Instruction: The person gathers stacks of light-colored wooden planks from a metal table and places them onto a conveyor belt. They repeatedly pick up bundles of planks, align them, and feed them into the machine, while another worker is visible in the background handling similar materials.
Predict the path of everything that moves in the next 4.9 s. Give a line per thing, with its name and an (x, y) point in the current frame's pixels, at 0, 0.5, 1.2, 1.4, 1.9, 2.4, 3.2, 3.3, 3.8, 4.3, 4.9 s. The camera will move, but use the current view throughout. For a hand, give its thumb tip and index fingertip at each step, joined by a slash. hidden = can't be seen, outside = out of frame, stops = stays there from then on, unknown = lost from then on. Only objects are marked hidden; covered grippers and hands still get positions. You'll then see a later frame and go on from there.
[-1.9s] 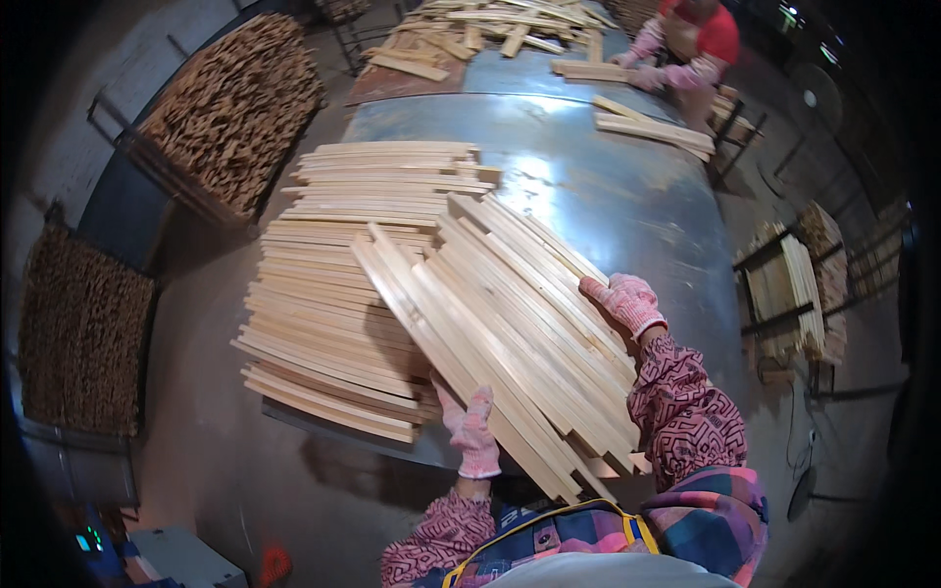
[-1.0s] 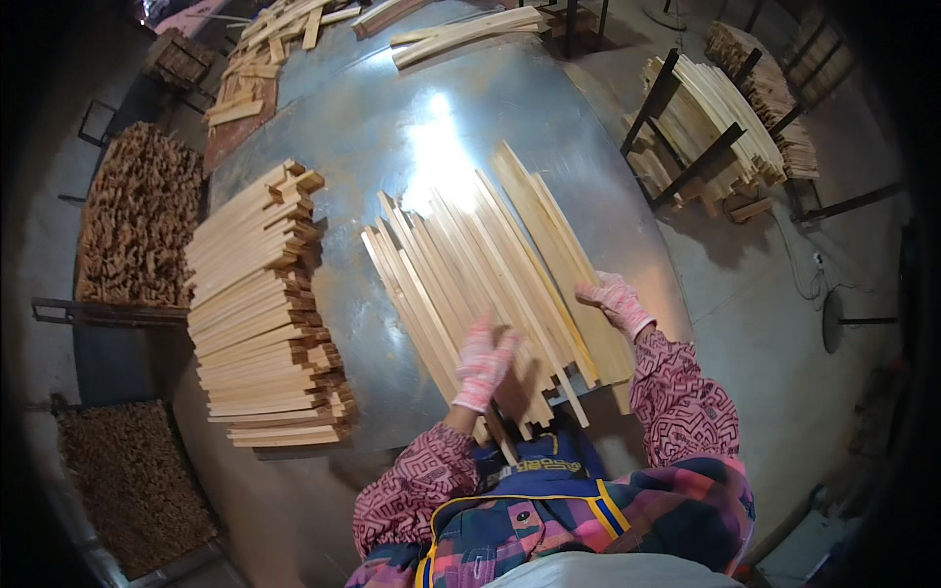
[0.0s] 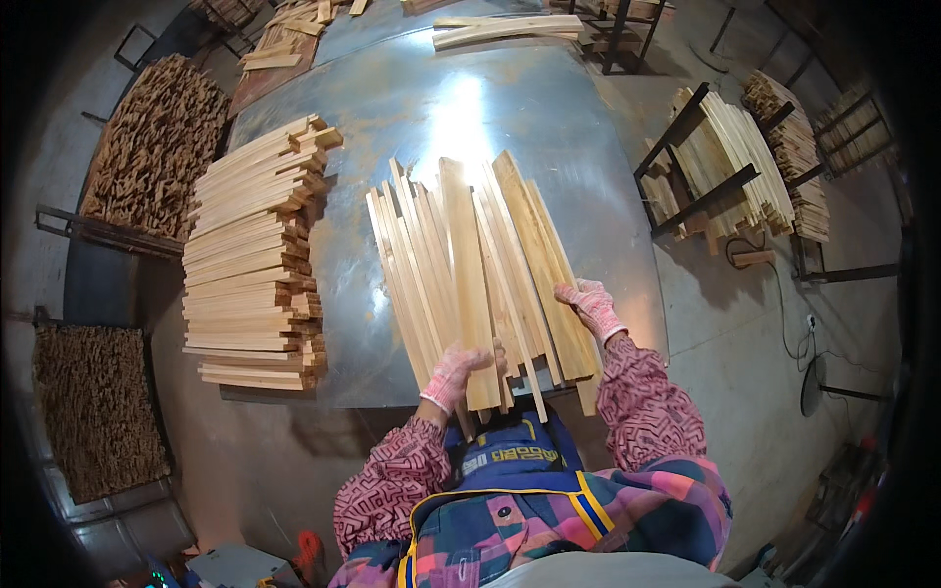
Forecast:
bundle of light wooden planks: (441, 279) (441, 279) (441, 279) (441, 279) (441, 279) (441, 279) (441, 279) (441, 279) (441, 279) (505, 297) (627, 388)
single yellowish wooden plank: (469, 282) (485, 286) (474, 293) (452, 304) (627, 305) (774, 181) hidden hidden hidden hidden hidden
single yellowish wooden plank: (547, 272) (571, 273) (523, 283) (559, 278) hidden hidden hidden hidden hidden hidden hidden
left hand: (488, 350)/(495, 342) (492, 351)/(520, 341) (485, 343)/(503, 355) (468, 364)/(488, 367) (539, 347)/(556, 305) (706, 300)/(706, 263) (651, 318)/(625, 294) (615, 332)/(584, 312) (382, 348)/(365, 342) (435, 335)/(438, 332) (617, 451)/(587, 444)
right hand: (555, 288)/(559, 290) (569, 274)/(576, 280) (509, 302)/(539, 283) (555, 318)/(566, 293) (708, 274)/(702, 251) (780, 229)/(784, 239) (693, 275)/(681, 267) (653, 282)/(642, 275) (549, 257)/(548, 252) (569, 239)/(554, 243) (661, 284)/(640, 308)

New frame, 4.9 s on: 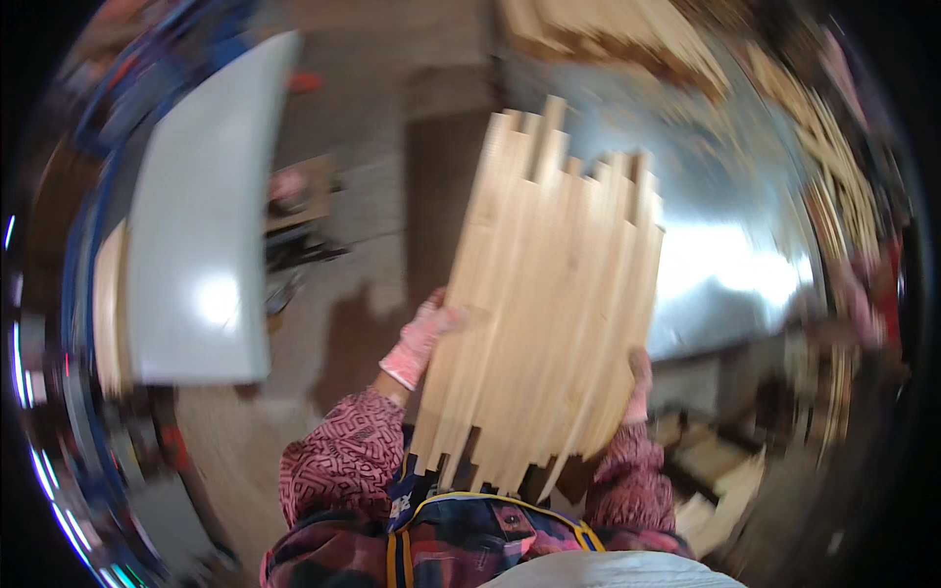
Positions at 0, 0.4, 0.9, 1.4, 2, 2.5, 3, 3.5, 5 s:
bundle of light wooden planks: (541, 309) (251, 382) (181, 501) (110, 435) (109, 349) (139, 299) stops
small bunch of wooden planks: hidden hidden hidden hidden hidden (119, 311) (103, 308) (104, 282) (89, 310)
left hand: (460, 311)/(461, 288) (231, 528)/(191, 454) (209, 569)/(194, 559) (113, 502)/(113, 488) (73, 378)/(76, 353) (95, 312)/(97, 309) (83, 332)/(80, 324) (81, 369)/(77, 360) (82, 345)/(83, 343)
right hand: (646, 352)/(615, 338) (424, 394)/(399, 343) (158, 508)/(164, 490) (88, 433)/(93, 419) (70, 377)/(80, 360) (97, 297)/(116, 281) (93, 311)/(96, 282) (96, 295)/(97, 261) (79, 330)/(88, 314)

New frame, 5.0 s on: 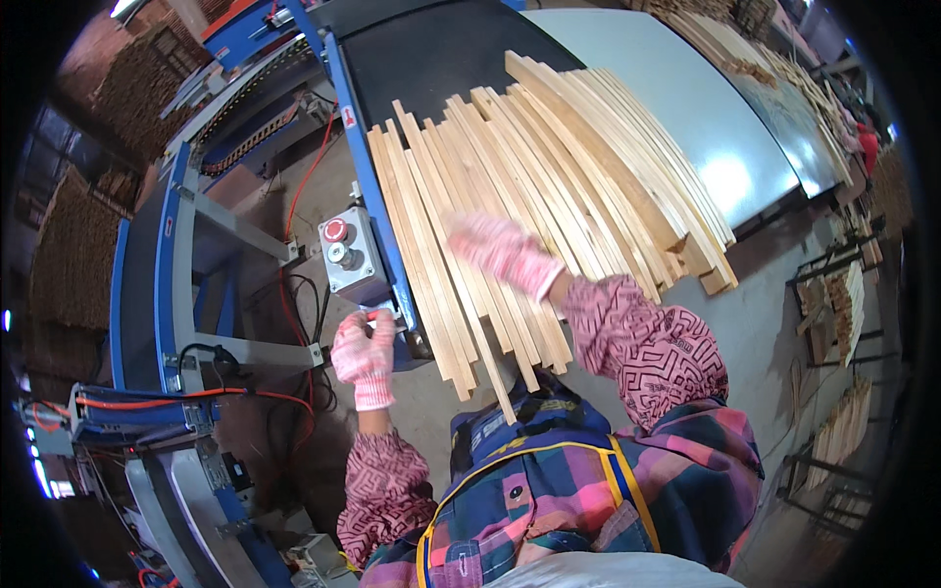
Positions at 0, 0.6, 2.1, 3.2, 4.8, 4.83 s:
small bunch of wooden planks: (610, 154) (610, 154) (610, 154) (610, 154) (696, 134) (696, 133)
left hand: (386, 308)/(368, 312) (455, 333)/(432, 307) (365, 272)/(337, 251) (404, 324)/(394, 310) (350, 247)/(312, 257) (350, 247)/(312, 256)
right hand: (448, 244)/(450, 218) (562, 214)/(566, 204) (557, 164)/(567, 160) (490, 297)/(484, 261) (705, 165)/(715, 137) (704, 164)/(715, 137)

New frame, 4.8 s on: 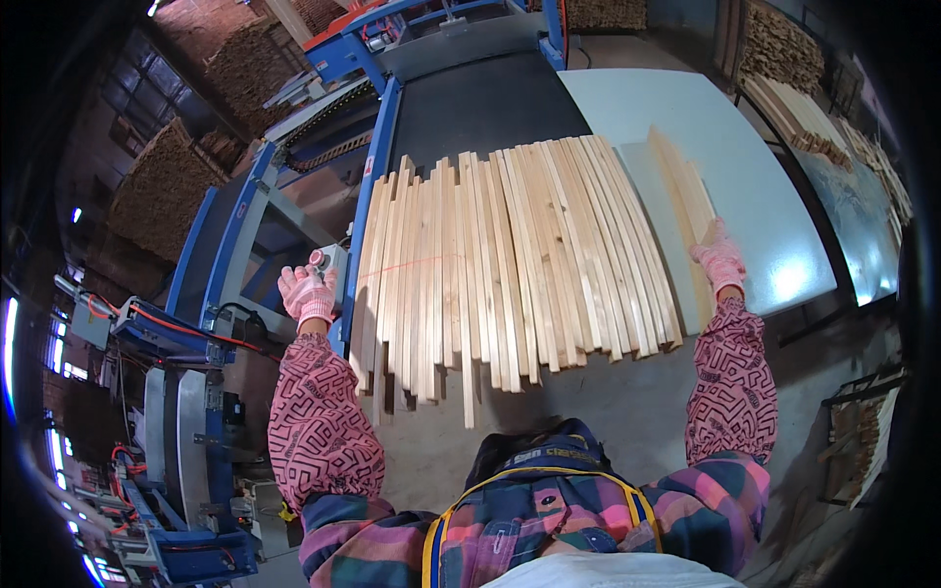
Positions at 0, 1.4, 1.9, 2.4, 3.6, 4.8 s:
small bunch of wooden planks: (691, 213) (714, 252) (714, 252) (700, 220) (663, 220) (663, 220)
left hand: (331, 269)/(307, 268) (693, 447)/(706, 428) (732, 344)/(732, 331) (713, 225)/(688, 201) (781, 186)/(772, 161) (774, 146)/(764, 144)
right hand: (697, 251)/(723, 219) (685, 421)/(686, 406) (740, 416)/(738, 407) (753, 376)/(750, 369) (836, 315)/(831, 313) (815, 151)/(812, 157)

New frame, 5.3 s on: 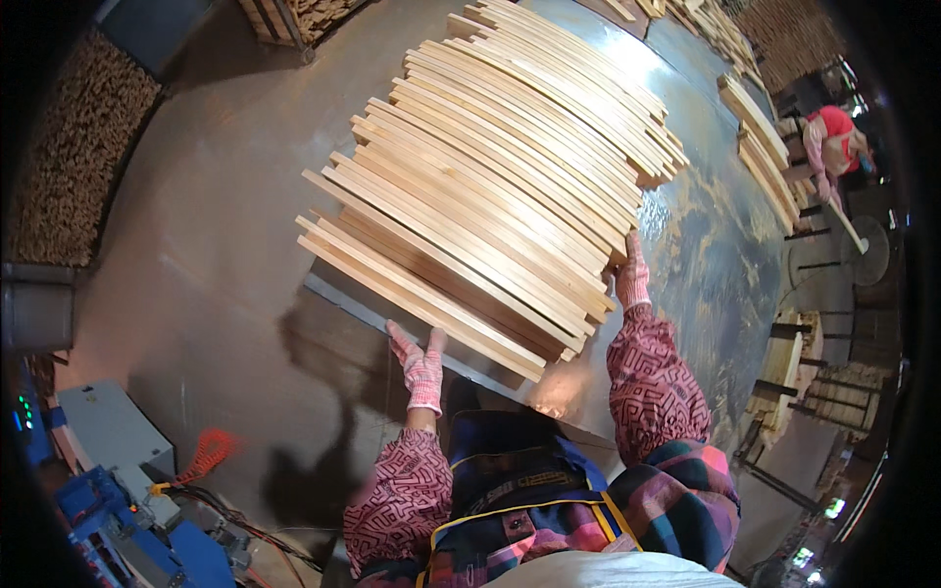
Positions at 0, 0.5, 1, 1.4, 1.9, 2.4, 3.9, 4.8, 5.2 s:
small bunch of wooden planks: outside outside outside outside outside outside (446, 559) outside outside
thick stack of light wooden planks: (463, 243) (431, 266) (428, 265) (481, 337) (517, 400) (504, 413) (529, 514) (521, 514) (527, 533)
left hand: (442, 333)/(387, 325) (355, 348)/(378, 337) (338, 326)/(365, 307) (405, 403)/(429, 390) (474, 458)/(478, 442) (525, 510)/(506, 494) (554, 581)/outside (580, 586)/outside outside
right hand: (634, 238)/(626, 233) (603, 313)/(588, 293) (523, 224)/(517, 208) (579, 297)/(566, 283) unknown

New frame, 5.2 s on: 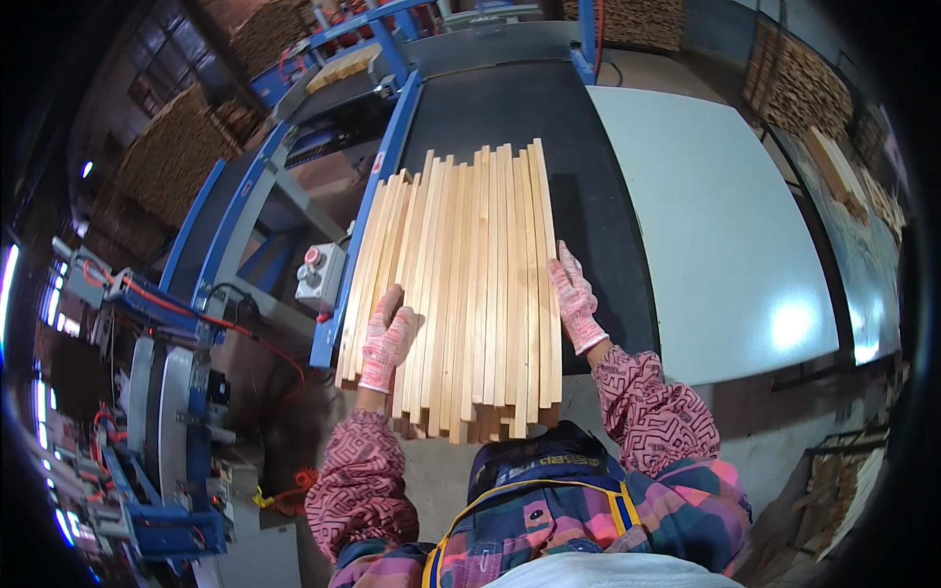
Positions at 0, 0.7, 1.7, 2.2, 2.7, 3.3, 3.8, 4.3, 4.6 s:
thick stack of light wooden planks: (473, 287) (492, 268) (493, 278) (484, 280) (460, 277) (471, 285) stops
small bunch of wooden planks: hidden hidden (600, 250) (578, 258) (600, 256) (661, 264) (661, 261) (644, 303) (685, 157)
left hand: (406, 308)/(394, 286) (423, 291)/(406, 246) (481, 271)/(469, 253) (524, 286)/(515, 251) (563, 311)/(565, 268) (365, 274)/(343, 263) (321, 267)/(309, 255) (541, 278)/(529, 239) (721, 292)/(654, 208)
right hand: (550, 264)/(561, 243) (549, 246)/(537, 236) (594, 250)/(623, 251) (573, 264)/(597, 269) (595, 250)/(617, 258) (659, 284)/(681, 286) (654, 284)/(682, 290) (642, 302)/(641, 296) (692, 329)/(719, 271)

